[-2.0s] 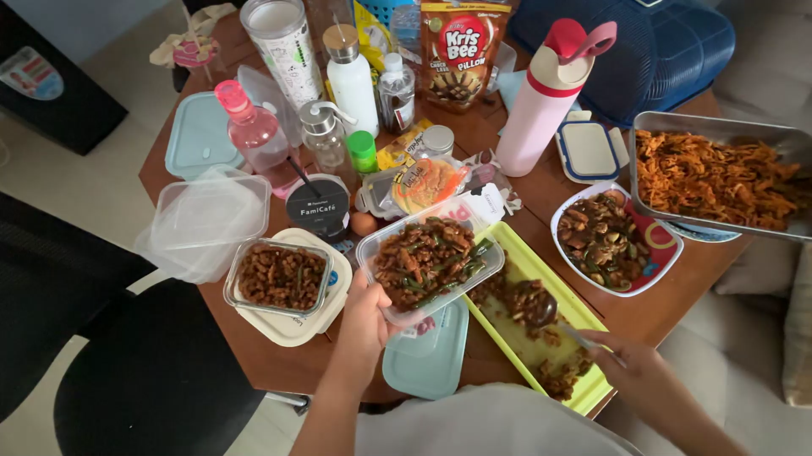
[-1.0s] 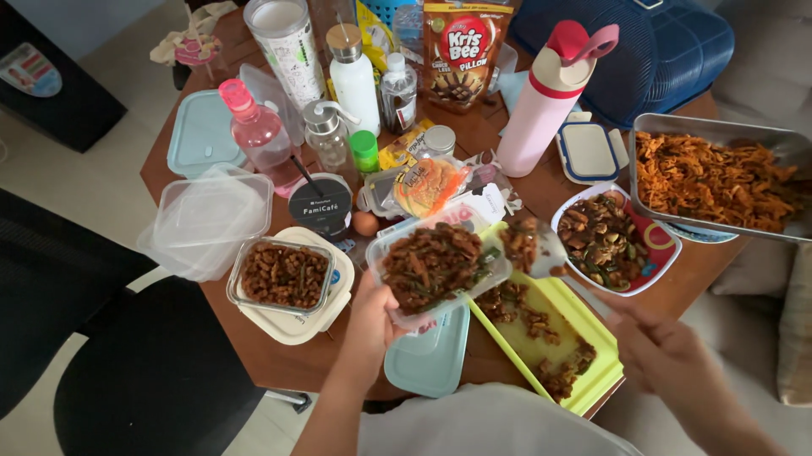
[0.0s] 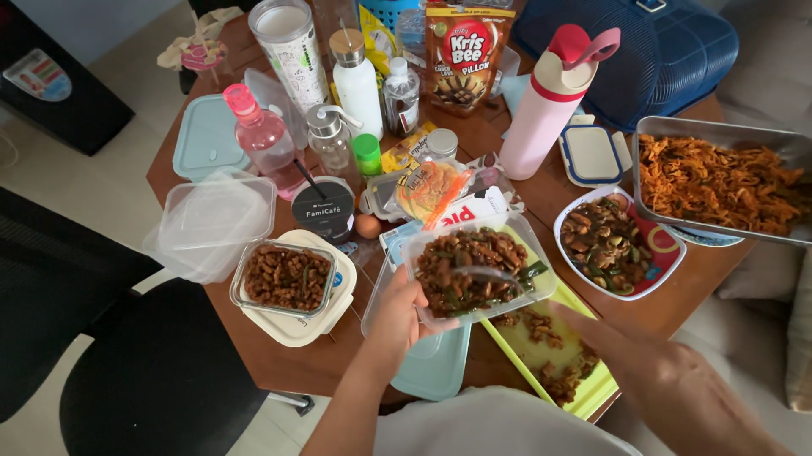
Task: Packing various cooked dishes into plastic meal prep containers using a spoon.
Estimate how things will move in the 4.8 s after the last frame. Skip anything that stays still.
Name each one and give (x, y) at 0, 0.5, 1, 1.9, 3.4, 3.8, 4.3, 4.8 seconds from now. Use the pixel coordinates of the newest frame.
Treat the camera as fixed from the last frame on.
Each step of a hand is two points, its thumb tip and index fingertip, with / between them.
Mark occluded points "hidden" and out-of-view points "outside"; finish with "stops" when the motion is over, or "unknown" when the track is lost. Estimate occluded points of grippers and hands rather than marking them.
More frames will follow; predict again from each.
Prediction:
clear plastic food container: (478, 271) (478, 275) (476, 277) (453, 266) (431, 266) (431, 267) (444, 276) (442, 287)
metal serving spoon: (518, 288) (533, 257) (543, 255) (575, 307) (520, 281) (526, 284) (555, 318) (559, 326)
left hand: (422, 299)/(435, 257) (422, 302)/(432, 261) (421, 303)/(427, 263) (403, 299)/(405, 248) (385, 303)/(391, 252) (386, 303)/(392, 253) (398, 312)/(403, 262) (392, 328)/(397, 271)
right hand: (620, 367)/(569, 311) (620, 359)/(571, 301) (608, 314)/(591, 279) (623, 341)/(607, 323) (567, 347)/(532, 285) (569, 368)/(546, 305) (602, 380)/(574, 327) (595, 366)/(581, 337)

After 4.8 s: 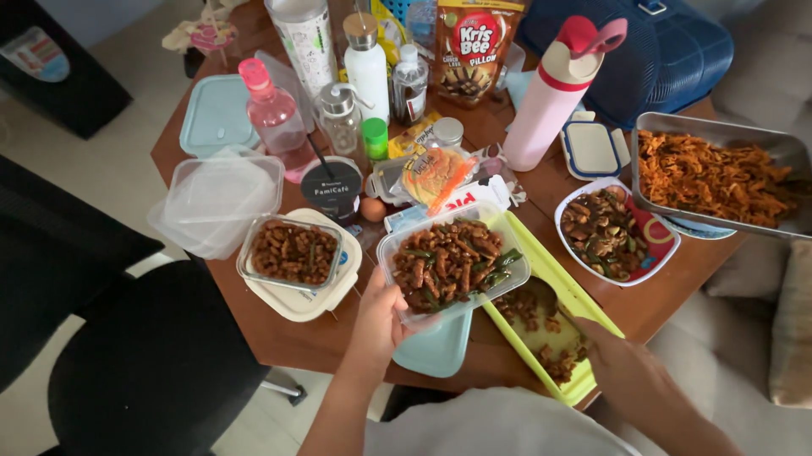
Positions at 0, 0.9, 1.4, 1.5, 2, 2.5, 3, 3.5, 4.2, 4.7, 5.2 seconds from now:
clear plastic food container: (452, 263) (449, 244) (457, 232) (456, 228) (452, 236) (445, 229) (443, 232) stops
metal serving spoon: (561, 309) (595, 319) (594, 362) (593, 361) (580, 356) (568, 336) (597, 358) (575, 364) (601, 351) (565, 301) (610, 358)
left hand: (402, 300)/(407, 248) (396, 264)/(408, 221) (403, 249)/(417, 212) (402, 250)/(420, 207) (398, 258)/(412, 215) (392, 251)/(408, 214) (390, 247)/(404, 216) (389, 250)/(402, 214) stops
right hand: (594, 347)/(581, 321) (636, 376)/(614, 336) (626, 395)/(617, 366) (623, 381)/(610, 363) (600, 357)/(610, 366) (603, 338)/(592, 337) (738, 369)/(679, 347) (634, 384)/(595, 366) (634, 334)/(594, 313) (620, 328)/(584, 311) (669, 376)/(642, 364)

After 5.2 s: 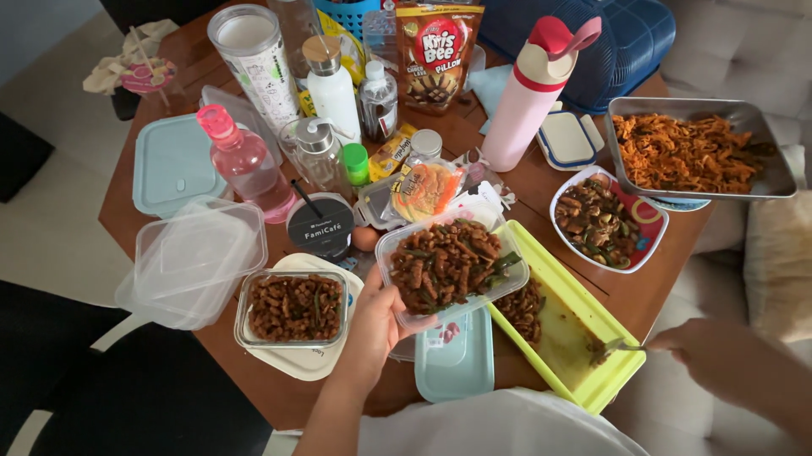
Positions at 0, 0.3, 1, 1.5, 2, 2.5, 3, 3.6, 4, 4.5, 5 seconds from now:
clear plastic food container: (450, 266) (452, 268) (450, 264) (443, 262) (442, 264) (437, 265) (468, 270) (482, 267) stops
metal serving spoon: (623, 347) (596, 314) (610, 349) (566, 323) (536, 309) (575, 309) (585, 257) (562, 252) (578, 242) (583, 245) (594, 245)
left hand: (399, 295)/(403, 251) (400, 305)/(404, 251) (399, 298)/(405, 250) (393, 296)/(398, 252) (393, 305)/(393, 251) (391, 300)/(392, 260) (419, 298)/(425, 253) (427, 301)/(433, 254) stops
right hand: (683, 355)/(655, 348) (655, 325)/(623, 314) (639, 372)/(636, 378) (597, 347)/(590, 331) (561, 325)/(546, 320) (625, 336)/(605, 326) (651, 303)/(624, 284) (635, 343)/(605, 285) (667, 335)/(635, 280) (680, 320)/(643, 276) (686, 317)/(649, 271)

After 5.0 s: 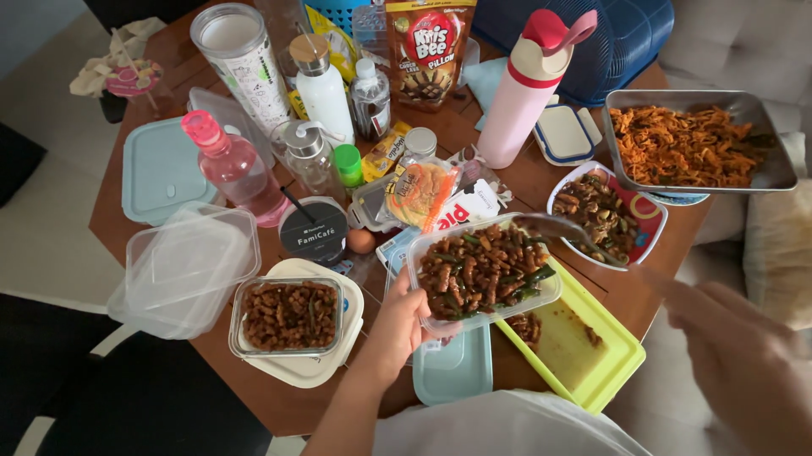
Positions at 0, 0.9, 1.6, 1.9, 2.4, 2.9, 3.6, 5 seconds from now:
clear plastic food container: (482, 271) (482, 267) (465, 275) (448, 266) (440, 287) (432, 318) (404, 378) (444, 343)
metal serving spoon: (594, 246) (573, 272) (612, 245) (577, 305) (560, 314) (537, 301) (558, 336) (558, 336)
clear plastic lid with round sticker: hidden hidden hidden hidden hidden hidden (506, 272) (445, 337)
left hand: (425, 304)/(431, 254) (424, 305)/(430, 254) (413, 315)/(414, 262) (395, 316)/(400, 254) (390, 355)/(386, 282) (390, 410)/(363, 328) outside/(342, 374) (390, 348)/(393, 331)
right hand: (689, 318)/(651, 272) (678, 345)/(636, 294) (705, 327)/(678, 279) (635, 345)/(614, 324) (605, 344)/(609, 328) (537, 312)/(543, 308) (527, 270)/(528, 262) (469, 296)/(457, 286)

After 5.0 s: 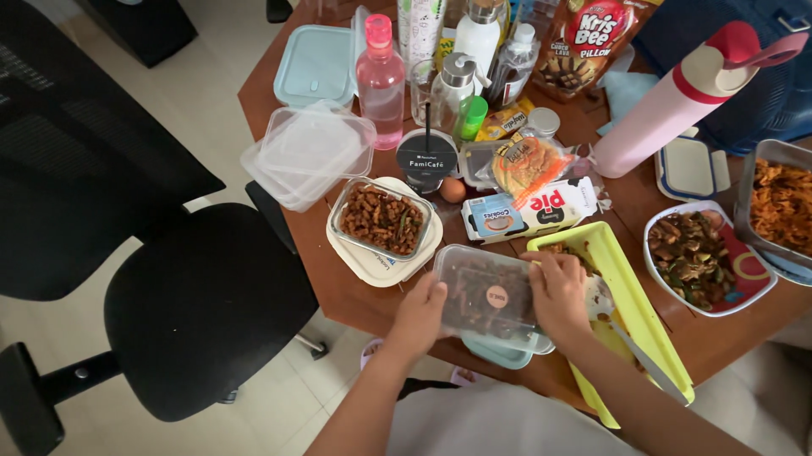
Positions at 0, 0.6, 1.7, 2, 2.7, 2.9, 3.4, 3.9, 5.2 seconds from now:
clear plastic food container: (492, 301) (492, 301) (509, 260) (501, 272) (506, 296) (503, 306) (459, 277) (404, 230) (508, 240)
clear plastic lid with round sticker: (495, 296) (494, 296) (510, 255) (500, 267) (505, 291) (502, 300) (459, 269) (404, 225) (510, 234)
left hand: (442, 285)/(447, 275) (446, 290)/(453, 276) (463, 241)/(462, 234) (428, 225)/(446, 235) (437, 245)/(448, 262) (460, 262)/(457, 297) (411, 247)/(415, 289) (352, 215)/(375, 240) (340, 215)/(343, 208)
right hand: (532, 269)/(524, 257) (528, 274)/(514, 254) (571, 254)/(544, 282) (562, 260)/(540, 291) (543, 218)/(533, 257) (513, 213)/(519, 256) (491, 188)/(477, 212) (440, 218)/(426, 233) (549, 240)/(523, 251)

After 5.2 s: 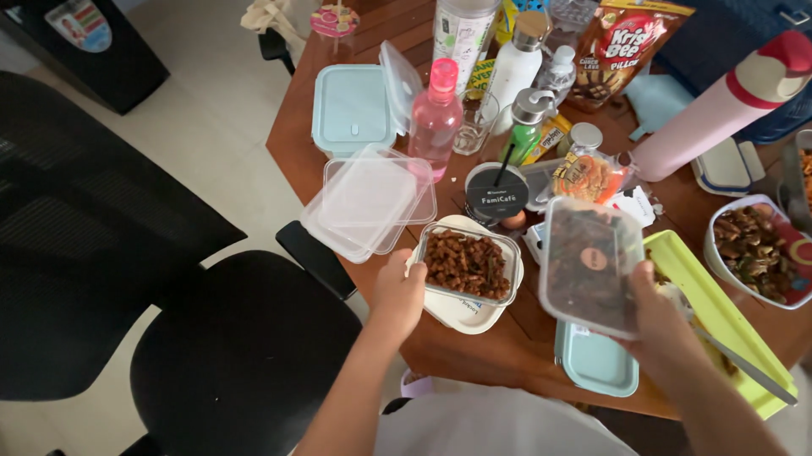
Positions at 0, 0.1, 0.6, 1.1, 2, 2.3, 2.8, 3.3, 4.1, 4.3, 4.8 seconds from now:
clear plastic food container: (591, 267) (593, 261) (480, 284) (576, 289) (607, 329) (599, 333) (618, 315) (606, 323) (633, 276) (638, 284) (629, 296)
clear plastic lid with round sticker: (593, 261) (595, 255) (479, 276) (579, 285) (612, 324) (604, 328) (620, 310) (607, 318) (655, 271) (641, 278) (631, 293)
left hand: (417, 263)/(412, 253) (414, 264)/(411, 256) (371, 235)/(389, 232) (525, 283)/(527, 268) (551, 345)/(549, 339) (545, 346)/(537, 337) (559, 285)/(580, 271) (589, 334)/(566, 307) (583, 249)/(643, 247) (574, 262)/(620, 260) (573, 275)/(626, 274)
right hand: (643, 266)/(606, 275) (647, 258)/(606, 273) (525, 248)/(500, 274) (674, 264)/(617, 274) (654, 290)/(637, 285) (645, 303)/(637, 289) (674, 311)/(664, 321) (661, 342)/(657, 350) (665, 358)/(690, 292) (630, 355)/(651, 311) (623, 359)/(634, 327)

